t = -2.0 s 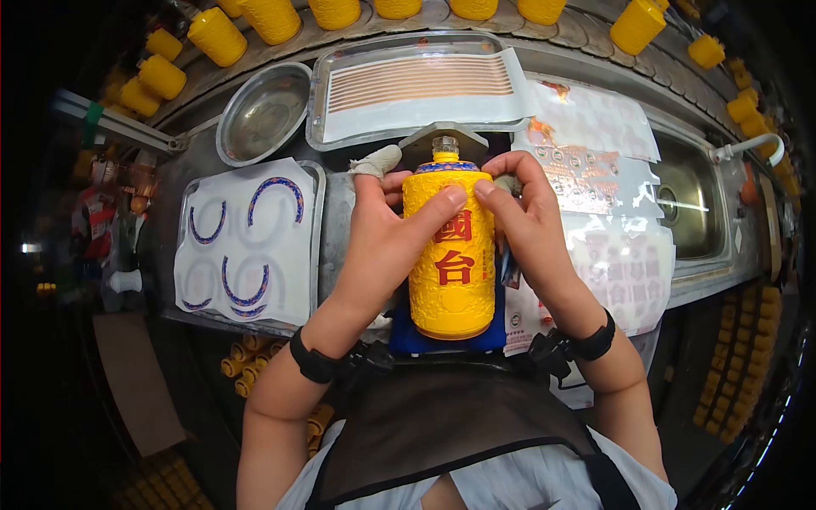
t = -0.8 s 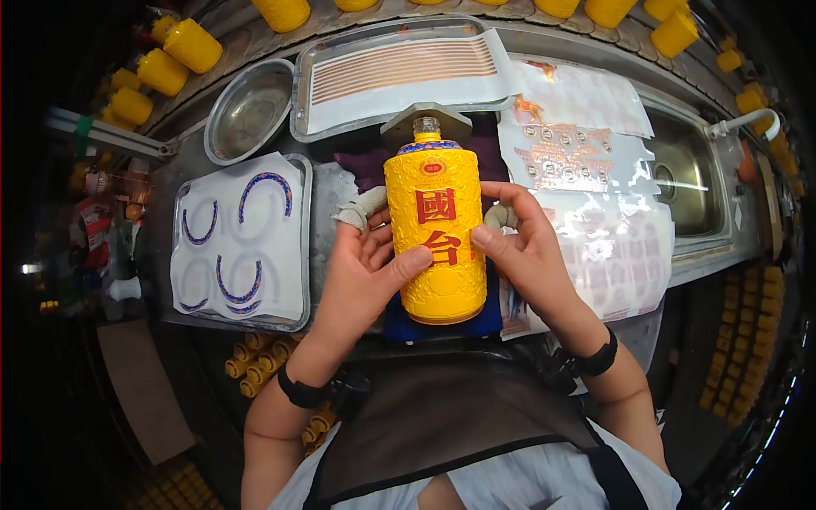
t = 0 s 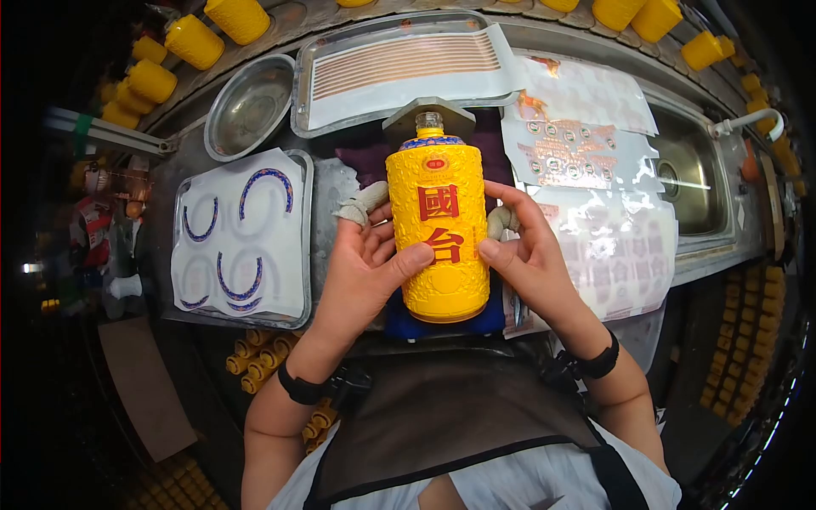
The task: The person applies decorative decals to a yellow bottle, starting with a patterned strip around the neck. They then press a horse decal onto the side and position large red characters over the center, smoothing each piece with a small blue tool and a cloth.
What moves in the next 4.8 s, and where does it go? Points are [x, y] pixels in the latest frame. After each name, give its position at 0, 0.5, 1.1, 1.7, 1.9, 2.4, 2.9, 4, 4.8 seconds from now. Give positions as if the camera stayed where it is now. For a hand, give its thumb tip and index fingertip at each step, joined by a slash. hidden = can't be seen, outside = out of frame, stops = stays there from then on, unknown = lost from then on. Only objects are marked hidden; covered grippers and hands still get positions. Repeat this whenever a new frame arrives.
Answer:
small blue scraper: hidden hidden hidden hidden hidden [515, 233] [479, 250] [499, 248] [524, 253]
left hand: [430, 249]/[387, 186] [432, 249]/[389, 186] [418, 245]/[383, 189] [425, 247]/[384, 186] [424, 246]/[383, 188] [440, 263]/[385, 190] [439, 261]/[385, 189] [437, 184]/[385, 153] [427, 239]/[377, 176]
right hand: [476, 241]/[488, 183] [481, 236]/[490, 184] [471, 236]/[486, 190] [457, 246]/[482, 195] [463, 238]/[485, 191] [510, 196]/[516, 165] [432, 202]/[478, 181] [452, 191]/[484, 178] [486, 194]/[495, 185]

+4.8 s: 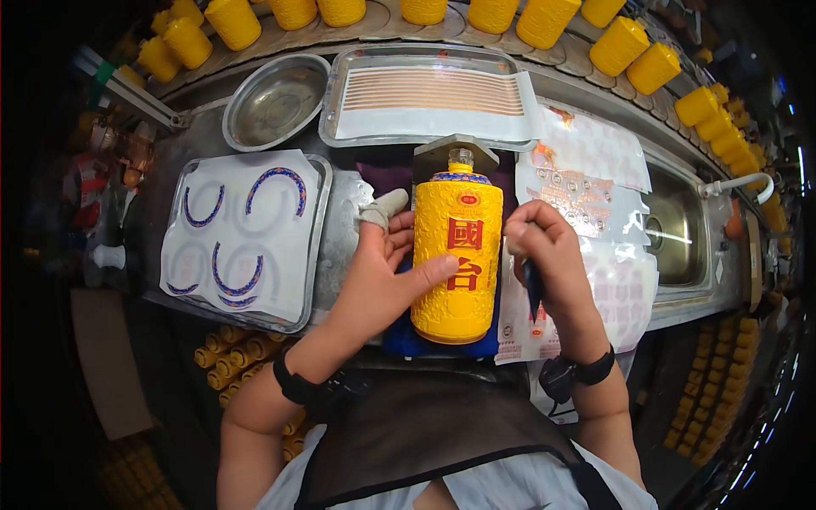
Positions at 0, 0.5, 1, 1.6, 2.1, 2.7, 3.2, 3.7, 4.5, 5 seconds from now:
small blue scraper: [532, 286] [494, 265] [521, 167] [500, 288] [479, 276] [517, 284] [532, 275] [516, 311] [536, 277] [502, 310]
left hand: [452, 263]/[405, 197] [454, 289]/[411, 213] [455, 290]/[411, 206] [438, 288]/[407, 212] [431, 270]/[413, 214] [456, 274]/[420, 212] [455, 275]/[419, 210] [449, 276]/[404, 208] [475, 340]/[486, 310] [420, 316]/[417, 269]
right hand: [506, 231]/[513, 223] [480, 267]/[487, 241] [498, 175]/[511, 150] [496, 300]/[499, 281] [482, 322]/[479, 306] [512, 274]/[531, 260] [534, 259]/[541, 250] [491, 263]/[502, 269] [534, 270]/[540, 248] [508, 328]/[515, 319]

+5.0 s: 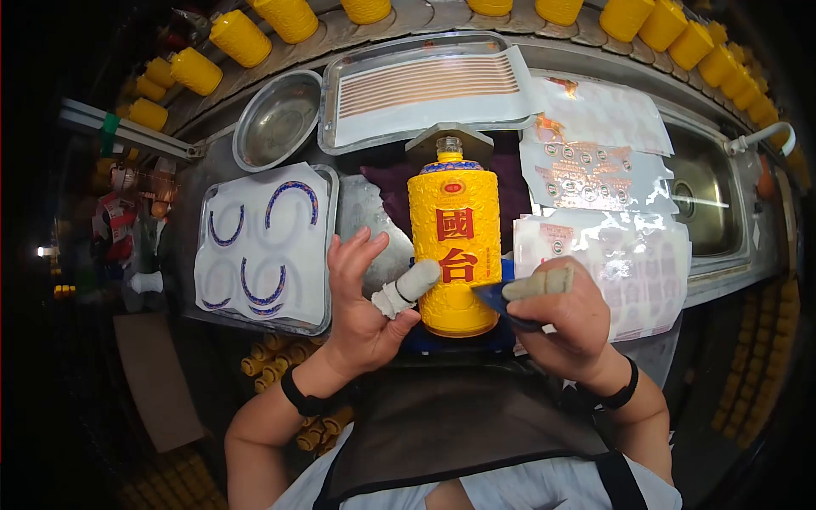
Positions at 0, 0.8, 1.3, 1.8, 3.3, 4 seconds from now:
small blue scraper: [501, 300] [483, 316] [494, 325] [505, 319] [465, 289] [518, 304]
left hand: [418, 310]/[415, 264] [435, 321]/[436, 279] [430, 319]/[430, 292] [412, 322]/[416, 287] [429, 283]/[405, 236] [453, 272]/[409, 204]
right hand: [512, 318]/[511, 309] [501, 337]/[487, 327] [506, 335]/[495, 324] [502, 326]/[504, 313] [486, 319]/[471, 307] [476, 273]/[500, 255]

